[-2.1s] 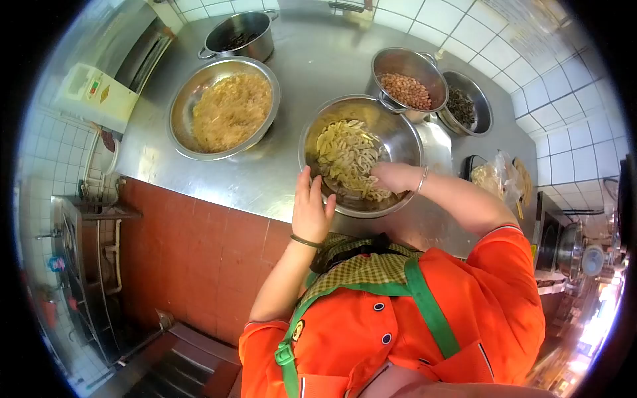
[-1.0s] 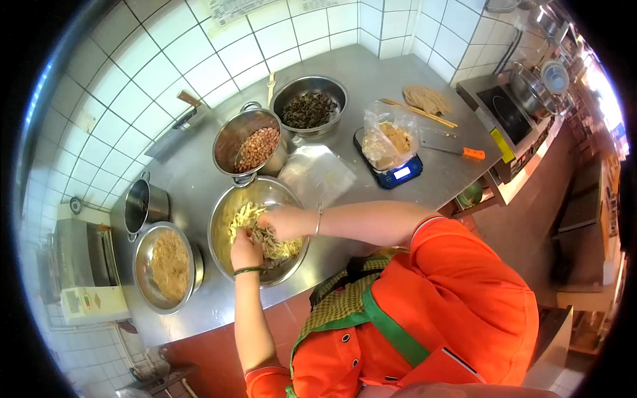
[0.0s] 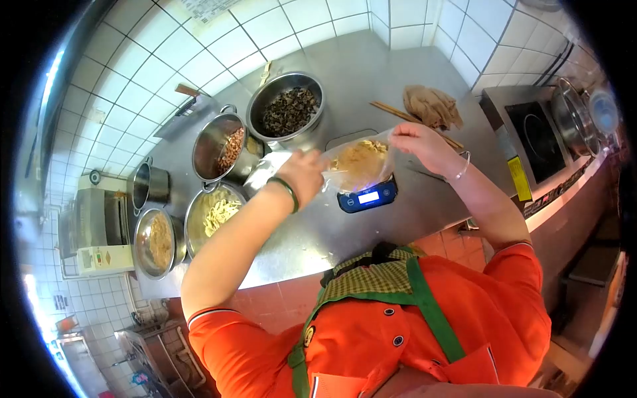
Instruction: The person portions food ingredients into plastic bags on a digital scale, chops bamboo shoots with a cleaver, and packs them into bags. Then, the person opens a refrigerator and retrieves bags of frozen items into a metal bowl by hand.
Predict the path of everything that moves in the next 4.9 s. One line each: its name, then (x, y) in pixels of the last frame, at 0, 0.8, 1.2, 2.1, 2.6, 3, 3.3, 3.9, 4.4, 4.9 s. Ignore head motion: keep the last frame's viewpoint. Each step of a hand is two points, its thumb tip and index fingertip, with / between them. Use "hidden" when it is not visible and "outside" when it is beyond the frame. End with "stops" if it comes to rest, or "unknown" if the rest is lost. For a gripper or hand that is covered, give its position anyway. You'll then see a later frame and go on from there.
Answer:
clear plastic bag filled with ingredients: (359, 164) (365, 163) (408, 202) (415, 210) (405, 212) (416, 210) stops
left hand: (309, 186)/(312, 183) (321, 165)/(315, 166) (385, 188)/(385, 197) (415, 188)/(415, 183) (413, 195)/(415, 196) (412, 184)/(416, 179) (416, 187)/(413, 184) (411, 190)/(410, 191) (411, 184)/(410, 188) (410, 189)/(407, 175)
right hand: (395, 138)/(393, 141) (427, 138)/(423, 139) (465, 165)/(461, 165) (429, 189)/(426, 184) (415, 196)/(413, 182) (424, 188)/(422, 188) (419, 179)/(417, 189) (436, 185)/(433, 185) (419, 193)/(418, 186) (417, 194)/(417, 189)

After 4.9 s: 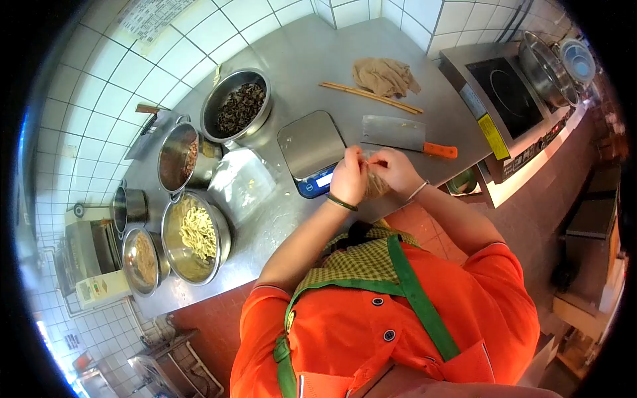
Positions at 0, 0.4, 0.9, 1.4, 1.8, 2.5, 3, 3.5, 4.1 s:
clear plastic bag filled with ingredients: (374, 183) (379, 181) (382, 180) (381, 181) (381, 181) (375, 110) (339, 49) stops
left hand: (363, 163)/(356, 149) (372, 169)/(373, 163) (374, 174)/(372, 168) (370, 168)/(370, 166) (372, 170)/(371, 166) (322, 168)/(315, 153) (276, 218)/(271, 208) (315, 241)/(321, 224) (352, 231)/(353, 208)
right hand: (371, 167)/(371, 162) (376, 159)/(373, 161) (382, 170)/(382, 172) (382, 168)/(380, 172) (379, 171)/(379, 174) (371, 73)/(372, 79) (346, 31)/(347, 33) (434, 163)/(433, 148) (380, 80)/(374, 71)

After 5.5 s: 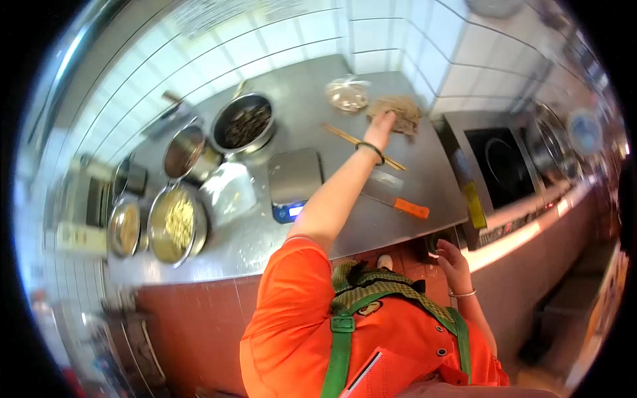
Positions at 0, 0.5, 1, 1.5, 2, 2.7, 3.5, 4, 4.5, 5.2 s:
clear plastic bag filled with ingredients: (347, 96) (347, 96) (347, 96) (347, 96) (347, 96) (347, 96) (347, 96) (347, 96) (343, 87) (330, 95)
empty clear plastic bag: hidden hidden hidden hidden (228, 190) (197, 180) hidden hidden hidden hidden
left hand: (391, 119)/(384, 114) (258, 251)/(250, 241) (229, 256)/(227, 248) (196, 265)/(193, 258) (223, 192)/(216, 185) (196, 193)/(193, 184) (246, 139)/(253, 126) (243, 140)/(249, 130) (309, 88)/(312, 83) (308, 85)/(313, 82)
right hand: (437, 259)/(439, 242) (368, 227)/(360, 213) (260, 217)/(260, 215) (178, 226)/(172, 225) (247, 202)/(247, 200) (209, 177)/(209, 170) (341, 174)/(340, 165) (373, 115)/(372, 111) (341, 64)/(342, 66) (347, 80)/(348, 79)

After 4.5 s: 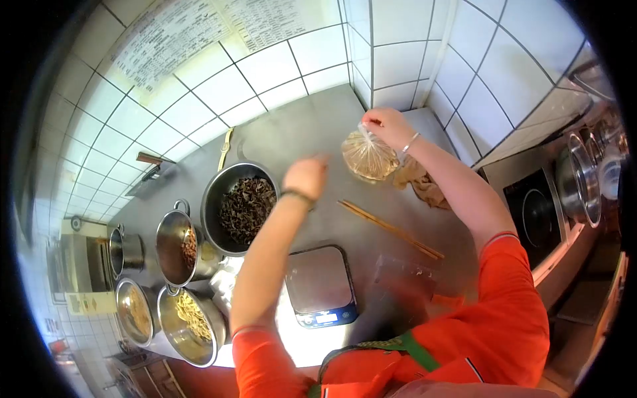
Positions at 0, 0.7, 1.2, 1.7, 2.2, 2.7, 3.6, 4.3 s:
clear plastic bag filled with ingredients: (369, 155) (348, 160) (349, 164) (332, 173) (328, 161) (331, 175) (342, 156) (334, 175)
pinch of dark shredded fungus: hidden hidden hidden hidden (240, 201) (269, 164) (335, 153) hidden
pinch of dark shredded fungus: hidden hidden hidden hidden hidden hidden (248, 197) (263, 168)
left hand: (324, 168)/(326, 156) (320, 152)/(326, 146) (327, 159)/(333, 147) (316, 184)/(323, 175) (332, 202)/(333, 186) (316, 194)/(317, 186) (331, 200)/(333, 193) (320, 195)/(323, 191)
right hand: (366, 124)/(367, 125) (371, 140)/(372, 137) (357, 138)/(357, 131) (321, 157)/(311, 155) (251, 199)/(241, 198) (266, 158)/(264, 156) (259, 191)/(255, 191) (267, 168)/(259, 167)

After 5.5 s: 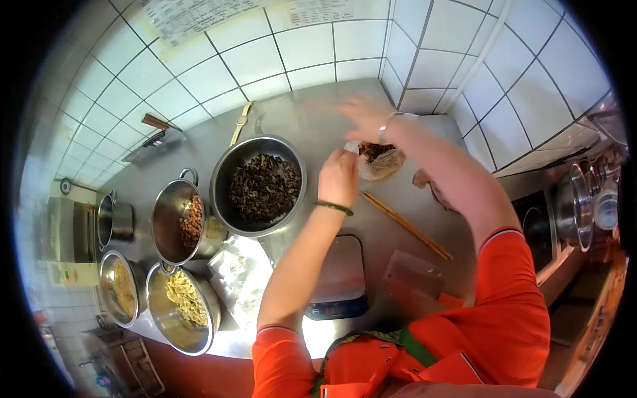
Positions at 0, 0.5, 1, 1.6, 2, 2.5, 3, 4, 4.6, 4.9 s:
clear plastic bag filled with ingredients: (377, 160) (387, 159) (383, 149) (372, 160) (381, 162) (375, 169) stops
left hand: (353, 161)/(356, 159) (376, 127)/(377, 117) (361, 123)/(370, 125) (375, 131)/(381, 137) (371, 135)/(371, 129) (371, 141)/(368, 138) (360, 147)/(353, 150) (373, 154)/(358, 138) (370, 145)/(369, 142) (368, 150)/(367, 148)
right hand: (351, 136)/(339, 115) (372, 138)/(369, 132) (398, 132)/(397, 128) (378, 143)/(376, 125) (377, 132)/(367, 130) (376, 134)/(380, 130) (393, 143)/(400, 146) (373, 148)/(374, 146) (375, 144)/(370, 144) (380, 144)/(376, 141)

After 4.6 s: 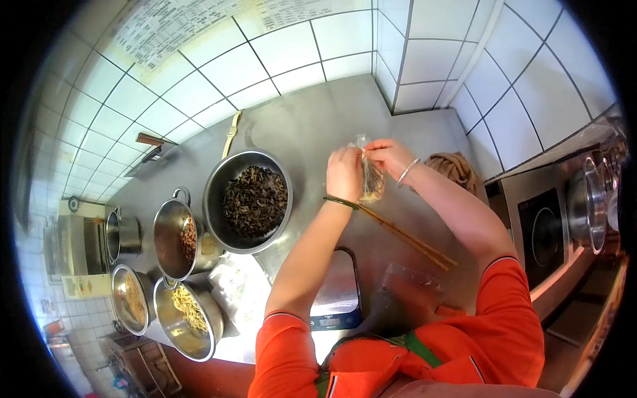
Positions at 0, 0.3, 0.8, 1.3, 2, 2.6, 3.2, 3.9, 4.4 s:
empty clear plastic bag: hidden hidden hidden (229, 317) (226, 367) (253, 381) (256, 358) (247, 347) (247, 347)
left hand: (358, 156)/(357, 152) (357, 161)/(355, 159) (306, 270)/(301, 254) (223, 319)/(216, 314) (216, 358)/(214, 355) (247, 364)/(238, 345) (242, 338)/(235, 334) (206, 321)/(184, 297) (185, 312)/(175, 300)
right hand: (364, 153)/(360, 153) (371, 152)/(367, 149) (384, 207)/(381, 198) (252, 325)/(239, 316) (245, 295)/(232, 280) (252, 388)/(241, 386) (270, 365)/(270, 352) (299, 370)/(294, 358) (306, 361)/(302, 349)

